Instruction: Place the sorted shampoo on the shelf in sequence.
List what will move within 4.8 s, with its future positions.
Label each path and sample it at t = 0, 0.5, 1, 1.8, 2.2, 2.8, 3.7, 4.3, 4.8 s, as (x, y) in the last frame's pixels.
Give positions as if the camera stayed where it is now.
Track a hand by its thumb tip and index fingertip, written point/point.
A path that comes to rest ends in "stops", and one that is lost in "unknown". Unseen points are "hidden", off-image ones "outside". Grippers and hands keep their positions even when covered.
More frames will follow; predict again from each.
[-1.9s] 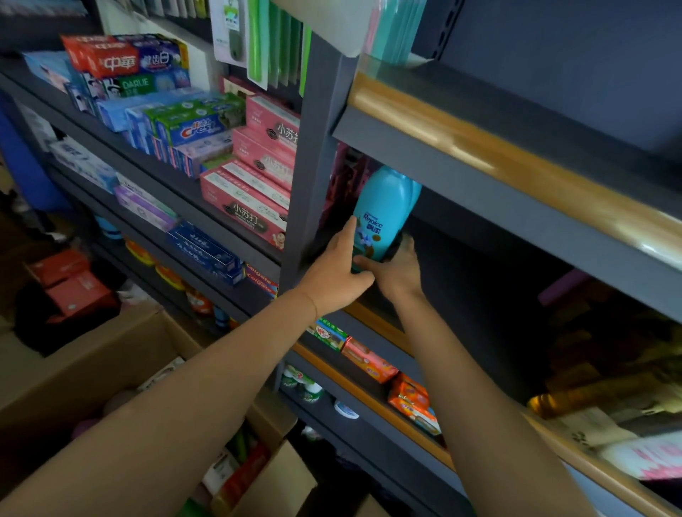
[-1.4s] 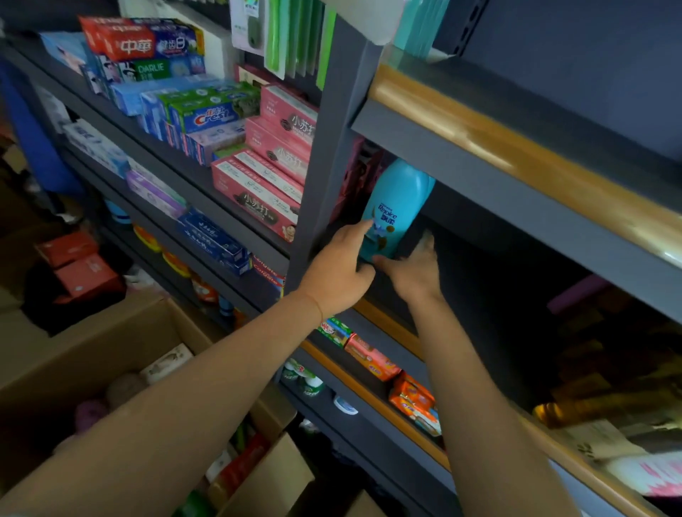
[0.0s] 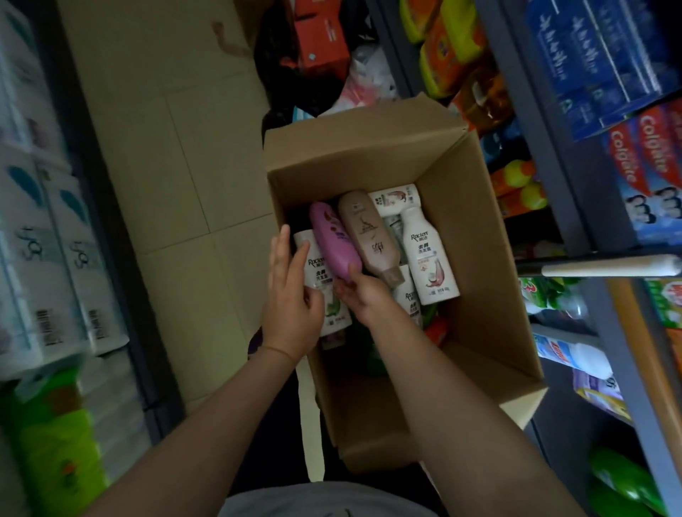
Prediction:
pink shampoo bottle: (335, 241) (421, 306) hidden outside outside outside hidden hidden outside
green shampoo bottle: (370, 352) (370, 352) hidden hidden hidden hidden (369, 335) (368, 340) (481, 343)
left hand: (309, 284)/(304, 240) (405, 351)/(411, 245) unknown
right hand: (346, 265)/(338, 273) (464, 323)/(453, 320) unknown

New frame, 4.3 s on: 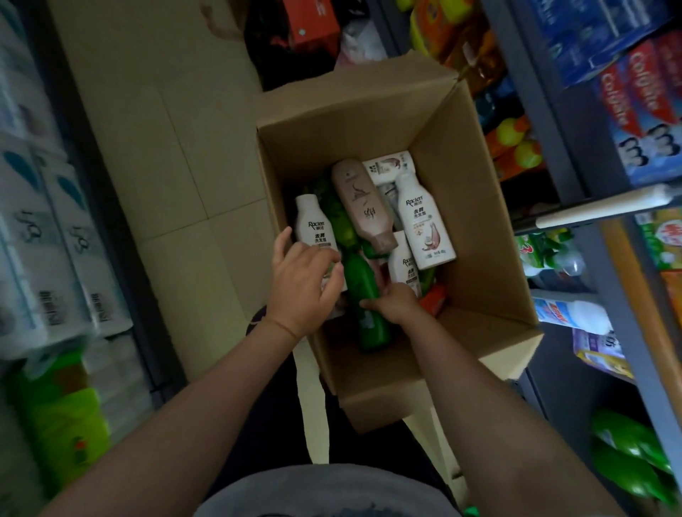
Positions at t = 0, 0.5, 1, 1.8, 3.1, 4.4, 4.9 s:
green shampoo bottle: (365, 301) (450, 239) hidden hidden hidden hidden hidden
left hand: (335, 259)/(334, 264) (489, 231)/(439, 218) unknown
right hand: (360, 303)/(373, 302) (448, 255)/(451, 265) outside unknown

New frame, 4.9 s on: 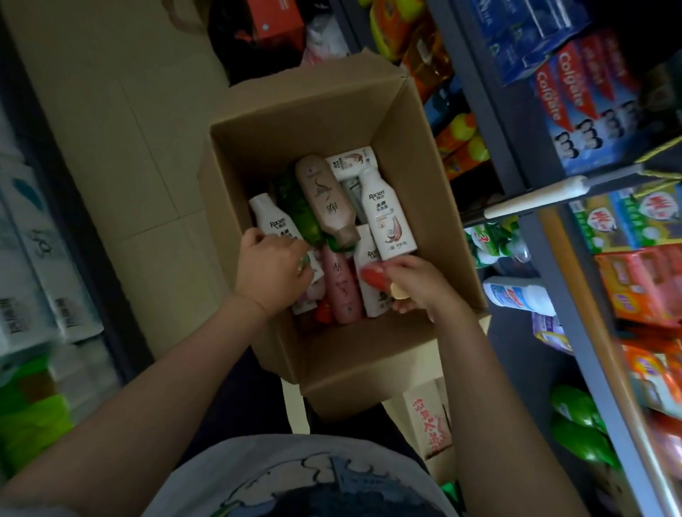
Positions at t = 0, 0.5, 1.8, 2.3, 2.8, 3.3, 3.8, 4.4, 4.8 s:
red bottle with gold cap: (382, 279) (676, 220) hidden hidden hidden hidden hidden hidden hidden
white Racien bottle with coconut picture: (386, 213) (386, 213) (386, 213) (386, 213) (386, 213) (386, 213) (386, 213) (372, 214) (350, 211)
left hand: (310, 260)/(304, 252) outside unknown
right hand: (379, 267)/(378, 269) (648, 250)/(619, 230) unknown

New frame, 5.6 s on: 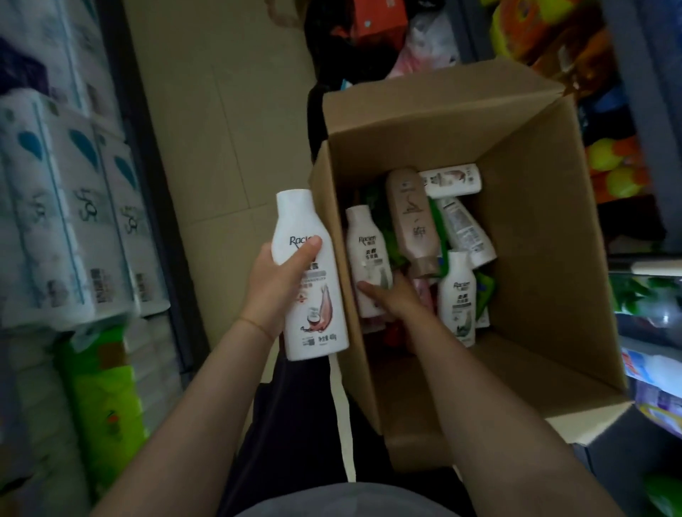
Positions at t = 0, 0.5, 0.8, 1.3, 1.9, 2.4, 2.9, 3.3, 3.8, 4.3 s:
white Racien bottle with coconut picture: (308, 276) (338, 264) (407, 357) (393, 326) (389, 326) (428, 357) outside hidden hidden hidden
white Racien bottle with light green picture: (369, 261) (414, 245) (442, 270) (419, 270) (410, 275) (459, 279) outside hidden hidden hidden
white Racien bottle with dark green picture: (458, 300) (458, 300) (462, 302) (468, 306) (448, 301) (622, 292) hidden hidden hidden hidden
left hand: (319, 240)/(312, 247) (327, 208)/(329, 220) (490, 263)/(462, 240) (464, 264)/(423, 248) (446, 267)/(413, 252) (518, 279)/(494, 253) unknown
right hand: (357, 285)/(376, 276) (408, 271)/(413, 253) (497, 283)/(472, 291) (473, 292)/(480, 294) (429, 307)/(452, 292) (618, 278)/(588, 265) unknown

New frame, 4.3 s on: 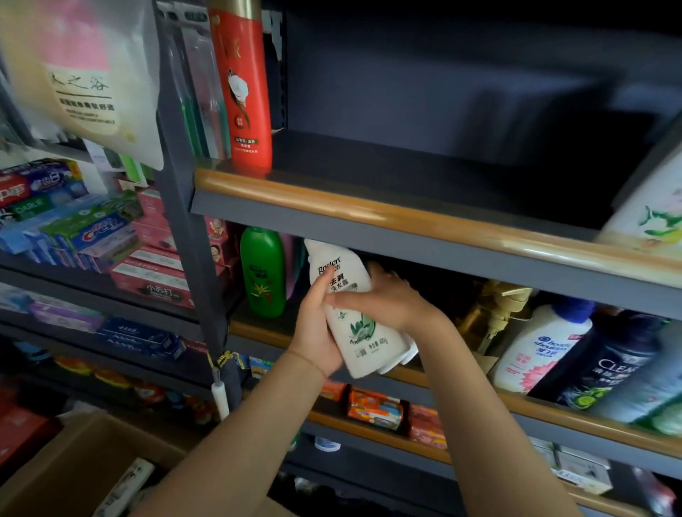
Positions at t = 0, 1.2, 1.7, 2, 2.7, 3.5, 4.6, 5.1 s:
white Racien bottle with coconut picture: (406, 352) (384, 265) (363, 260) (351, 256) hidden hidden hidden hidden
white Racien bottle with dark green picture: (355, 309) (353, 296) (331, 288) (319, 287) stops
green shampoo bottle: hidden hidden hidden hidden hidden outside (34, 425) (253, 117)
left hand: (339, 271)/(369, 276) (368, 322)/(356, 270) (341, 312)/(323, 273) (302, 313)/(290, 287) (157, 474)/(166, 464) outside outside/(30, 375) (192, 145)/(202, 132)
right hand: (322, 295)/(348, 274) (328, 332)/(370, 274) (304, 321)/(359, 274) (296, 316)/(350, 268) (187, 439)/(193, 445) outside outside/(13, 440) (210, 157)/(226, 127)

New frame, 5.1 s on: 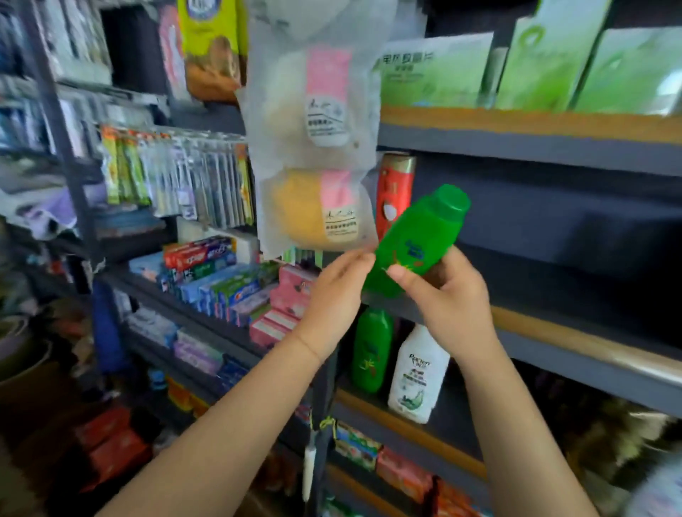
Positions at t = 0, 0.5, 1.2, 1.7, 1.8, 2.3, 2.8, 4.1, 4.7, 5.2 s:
green shampoo bottle: (417, 243) (453, 236) (455, 224) stops
beige shampoo bottle: hidden hidden hidden hidden hidden hidden outside (391, 433) (490, 397) (479, 376)
left hand: (369, 256)/(383, 251) (412, 299)/(413, 263) (416, 299)/(413, 274) (415, 299)/(414, 272) (411, 300)/(412, 263) outside outside (399, 430)/(395, 403) (467, 405)/(473, 390) (445, 431)/(451, 424)
right hand: (388, 269)/(401, 249) (438, 256)/(457, 252) (444, 237)/(457, 229) (449, 231)/(489, 221) (459, 222)/(493, 214) (228, 509)/(230, 516) outside (373, 484)/(386, 447) (471, 424)/(489, 401) (467, 386)/(486, 379)

